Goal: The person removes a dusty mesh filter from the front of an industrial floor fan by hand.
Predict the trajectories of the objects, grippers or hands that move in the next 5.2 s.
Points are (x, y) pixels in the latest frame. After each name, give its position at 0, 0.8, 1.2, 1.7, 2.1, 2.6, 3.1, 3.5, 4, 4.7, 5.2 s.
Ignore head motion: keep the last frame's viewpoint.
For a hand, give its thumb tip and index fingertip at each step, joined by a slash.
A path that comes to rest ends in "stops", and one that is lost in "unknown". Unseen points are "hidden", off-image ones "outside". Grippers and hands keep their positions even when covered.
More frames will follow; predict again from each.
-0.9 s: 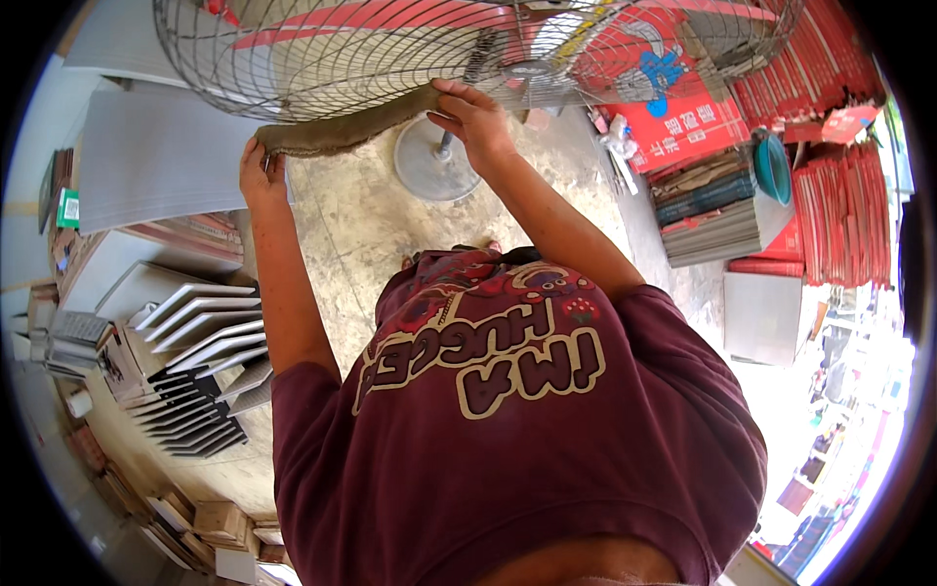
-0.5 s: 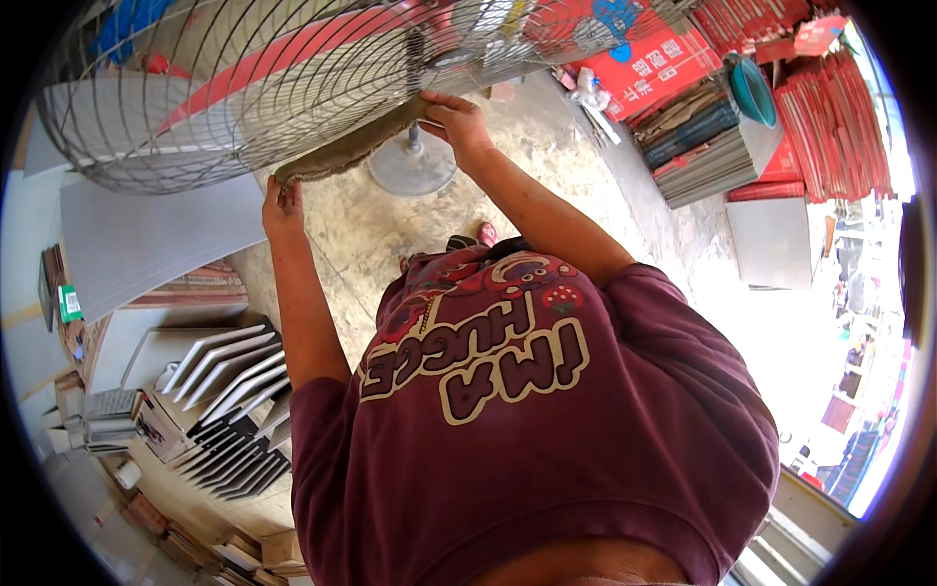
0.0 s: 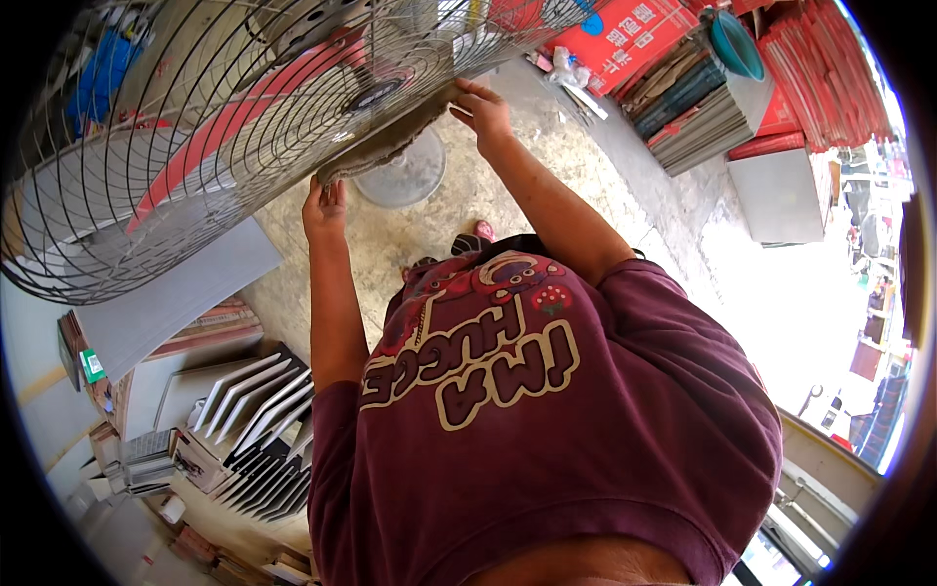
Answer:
dusty gray-brown mesh filter cloth: (387, 142) (494, 97) (530, 74) (580, 45) (584, 33) (486, 59) (448, 83) (396, 126) (340, 160) (319, 201) (314, 220)
left hand: (316, 183)/(314, 175) (426, 133)/(424, 122) (459, 109)/(460, 98) (487, 102)/(492, 81) (470, 116)/(473, 82) (391, 174)/(387, 144) (345, 198)/(339, 177) (293, 227)/(290, 211) (241, 269)/(241, 258) (230, 288)/(231, 281) (231, 293)/(230, 287)
right hand: (460, 96)/(456, 83) (558, 50)/(558, 41) (595, 22)/(595, 14) outside outside outside outside (525, 11)/outside (460, 59)/(455, 8) (426, 103)/(412, 54) (421, 104)/(414, 81)

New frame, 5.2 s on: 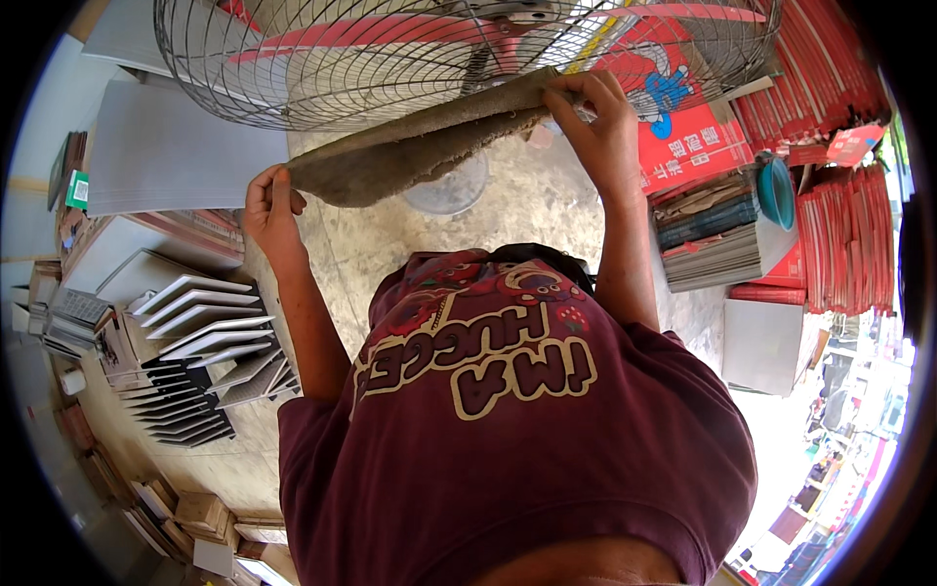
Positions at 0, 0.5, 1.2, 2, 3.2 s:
dusty gray-brown mesh filter cloth: (416, 144) (403, 149) (343, 118) (459, 127) (601, 122)
left hand: (282, 172)/(284, 168) (275, 175)/(276, 170) (228, 141)/(227, 136) (366, 127)/(358, 120) (521, 140)/(512, 116)
right hand: (555, 102)/(559, 84) (525, 109)/(524, 102) (444, 102)/(450, 83) (540, 129)/(549, 118) (667, 123)/(674, 119)

